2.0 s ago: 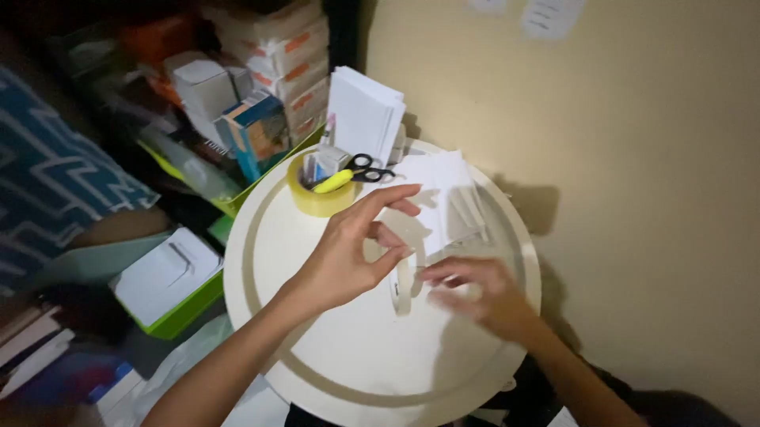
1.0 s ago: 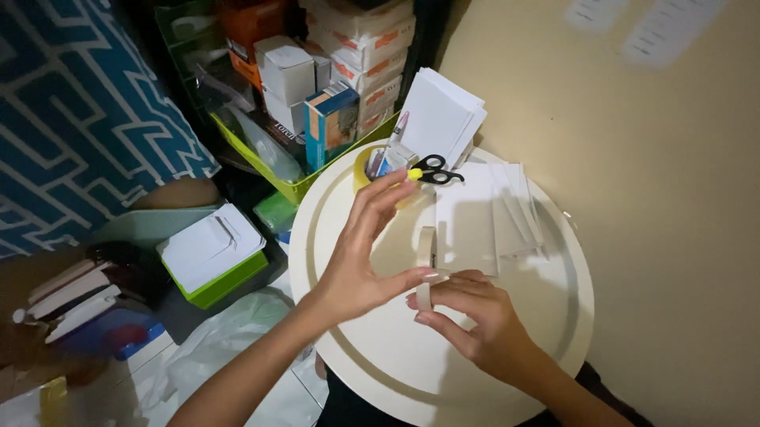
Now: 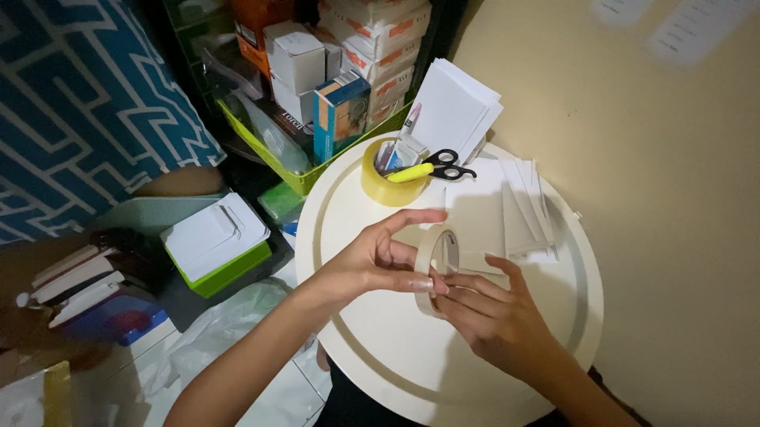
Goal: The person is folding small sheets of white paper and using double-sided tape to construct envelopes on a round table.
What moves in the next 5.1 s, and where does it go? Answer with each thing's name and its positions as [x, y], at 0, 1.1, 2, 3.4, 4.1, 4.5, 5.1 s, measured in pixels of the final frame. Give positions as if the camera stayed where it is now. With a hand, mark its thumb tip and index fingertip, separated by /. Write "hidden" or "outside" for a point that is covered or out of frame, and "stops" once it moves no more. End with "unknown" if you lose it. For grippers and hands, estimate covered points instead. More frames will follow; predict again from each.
thin white double-sided tape roll: [437, 268] [352, 208] [441, 156] [431, 168] stops
folded white paper sheet: [475, 213] [474, 219] [474, 217] [445, 304] [433, 306] [436, 306] [445, 312]
left hand: [428, 288]/[447, 217] [371, 242]/[381, 190] [449, 182]/[455, 183] [397, 188]/[402, 179] [416, 351]/[411, 294] [420, 364]/[415, 304] [442, 368]/[425, 317]
right hand: [445, 306]/[435, 300] [496, 259]/[514, 259] [508, 261]/[513, 261] [492, 284]/[477, 274] [447, 258]/[427, 255] [482, 289]/[473, 267] [619, 328]/[609, 333]

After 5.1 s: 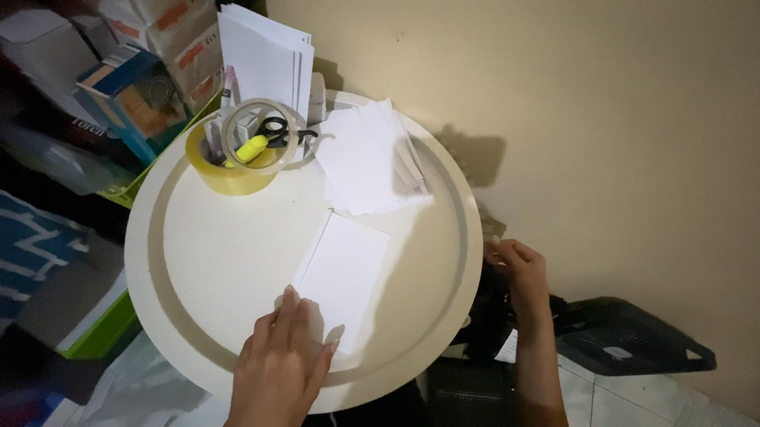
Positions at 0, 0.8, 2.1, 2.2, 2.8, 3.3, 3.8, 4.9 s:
folded white paper sheet: [342, 281] [354, 275] [329, 296] [313, 278] [304, 256] [293, 251] [281, 247] [284, 245]
left hand: [331, 347]/[301, 303] [366, 350]/[346, 300] [303, 264]/[298, 271] [283, 250]/[287, 259] [273, 240]/[271, 230] [249, 336]/[267, 317] [245, 344]/[262, 320] [240, 343]/[257, 317]
right hand: [494, 240]/[488, 247] [503, 239]/[505, 246] [353, 315]/[359, 259] [360, 302]/[358, 254] [292, 286]/[283, 275] [279, 270]/[281, 273] [266, 290]/[270, 292] [266, 290]/[270, 294]

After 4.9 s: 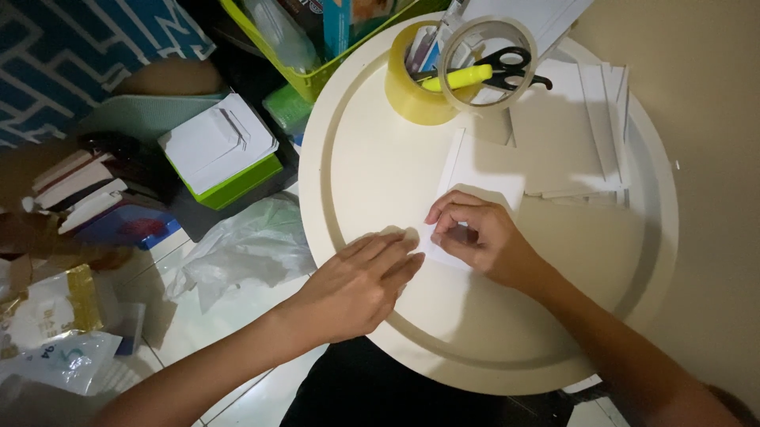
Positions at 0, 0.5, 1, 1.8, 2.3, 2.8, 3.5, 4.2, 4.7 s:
folded white paper sheet: [477, 200] [476, 199] [476, 199] [474, 201] [450, 227] [444, 237] [436, 195] [441, 195] [493, 187]
left hand: [401, 282]/[419, 262] [407, 287]/[422, 268] [404, 289]/[429, 271] [403, 290]/[424, 276] [441, 340]/[453, 327] [402, 281]/[408, 229] [457, 338]/[444, 266] [456, 348]/[458, 280] [468, 342]/[481, 269]
right hand: [433, 237]/[437, 243] [433, 238]/[435, 243] [432, 241]/[436, 243] [436, 228]/[448, 219] [453, 242]/[448, 198] [454, 330]/[438, 281] [462, 227]/[458, 180] [478, 156]/[494, 159] [530, 147]/[531, 140]

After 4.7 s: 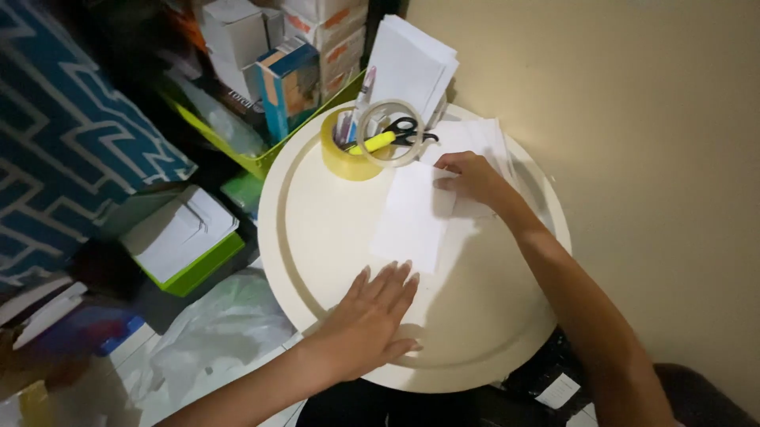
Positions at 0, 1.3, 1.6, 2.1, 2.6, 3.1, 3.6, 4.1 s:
folded white paper sheet: [414, 216] [421, 203] [412, 206] [408, 205] [405, 208] stops
left hand: [419, 344]/[416, 278] [429, 303]/[422, 249] [422, 305]/[414, 252] [419, 297]/[416, 254] [426, 297]/[427, 253] [429, 307]/[427, 261] [434, 313]/[429, 257] [435, 313]/[430, 251]
right hand: [437, 183]/[437, 178] [586, 260]/[581, 258] [606, 253]/[606, 249] [453, 186]/[448, 193] [435, 222]/[436, 225] [431, 236]/[432, 239] [427, 239]/[428, 245] [425, 241]/[427, 245]

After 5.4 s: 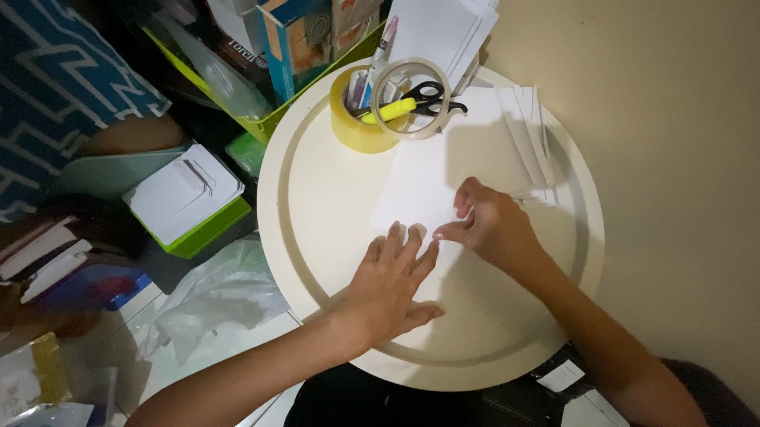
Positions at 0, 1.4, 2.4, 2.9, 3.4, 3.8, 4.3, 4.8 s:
folded white paper sheet: [414, 191] [443, 225] [438, 224] [392, 216] stops
left hand: [443, 309]/[434, 248] [388, 296]/[390, 241] [409, 315]/[398, 253] [408, 326]/[370, 260] [433, 350]/[391, 269] [431, 352]/[396, 270] [429, 348]/[396, 269] [432, 342]/[400, 264]
right hand: [438, 227]/[456, 209] [623, 237]/[617, 227] [640, 234]/[637, 237] [426, 244]/[418, 243] [411, 243]/[415, 245] [402, 243]/[409, 249] stops

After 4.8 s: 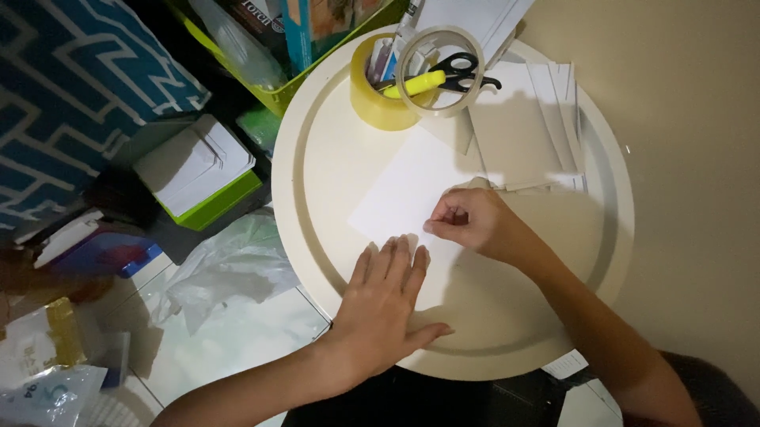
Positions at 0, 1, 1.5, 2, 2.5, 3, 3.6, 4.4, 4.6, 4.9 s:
folded white paper sheet: [411, 197] [412, 195] [410, 199] [434, 179] [438, 177] [435, 173] [423, 169] [415, 184] stops
left hand: [452, 328]/[422, 247] [453, 314]/[421, 239] [447, 309]/[421, 243] [456, 290]/[438, 226] [456, 278]/[442, 218] [456, 276]/[443, 218] [446, 271]/[436, 208] [432, 289]/[423, 228] [432, 293]/[422, 228] [431, 308]/[421, 229]
right hand: [424, 228]/[435, 234] [433, 221]/[456, 208] [454, 165]/[464, 158] [488, 145]/[490, 132] [663, 193]/[659, 198] [653, 205]/[652, 207] [690, 195]/[677, 192] [452, 189]/[453, 187] [451, 189]/[453, 182] [446, 186]/[454, 197]

